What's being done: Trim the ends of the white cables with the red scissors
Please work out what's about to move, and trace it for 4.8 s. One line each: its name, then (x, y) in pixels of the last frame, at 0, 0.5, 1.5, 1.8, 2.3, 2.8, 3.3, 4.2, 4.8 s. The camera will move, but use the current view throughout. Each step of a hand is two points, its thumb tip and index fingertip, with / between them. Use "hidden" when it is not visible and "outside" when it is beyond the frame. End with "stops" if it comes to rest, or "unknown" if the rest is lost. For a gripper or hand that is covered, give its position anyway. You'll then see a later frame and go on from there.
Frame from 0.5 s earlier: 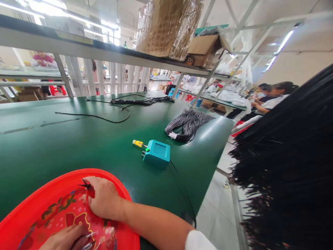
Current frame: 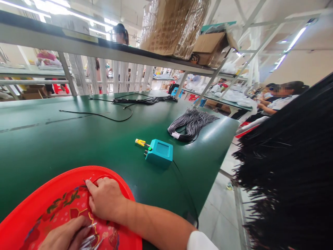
red scissors: (86, 185) (85, 188) (81, 190) stops
white cable: hidden hidden (73, 208) (73, 209) (77, 205) (81, 205) (79, 197) (81, 201) (78, 203)
right hand: (89, 200)/(87, 181) (90, 198)/(90, 191) (72, 208)/(72, 207) (73, 207)/(72, 207) (79, 199)/(77, 204) (85, 207)/(87, 210) (88, 190)/(83, 196) (85, 194)/(82, 197) (87, 201)/(82, 205)

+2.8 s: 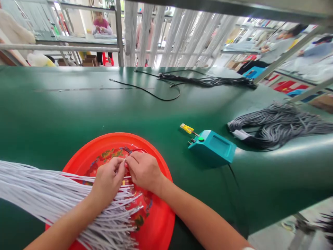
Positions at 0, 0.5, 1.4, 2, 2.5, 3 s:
white cable: (125, 160) (125, 154) (127, 158) (125, 158) (125, 158) (126, 161)
right hand: (129, 164)/(129, 166) (133, 152)/(128, 154) (132, 154)/(128, 155) (132, 160)/(127, 161) (129, 157)/(126, 157) (129, 162)/(129, 166)

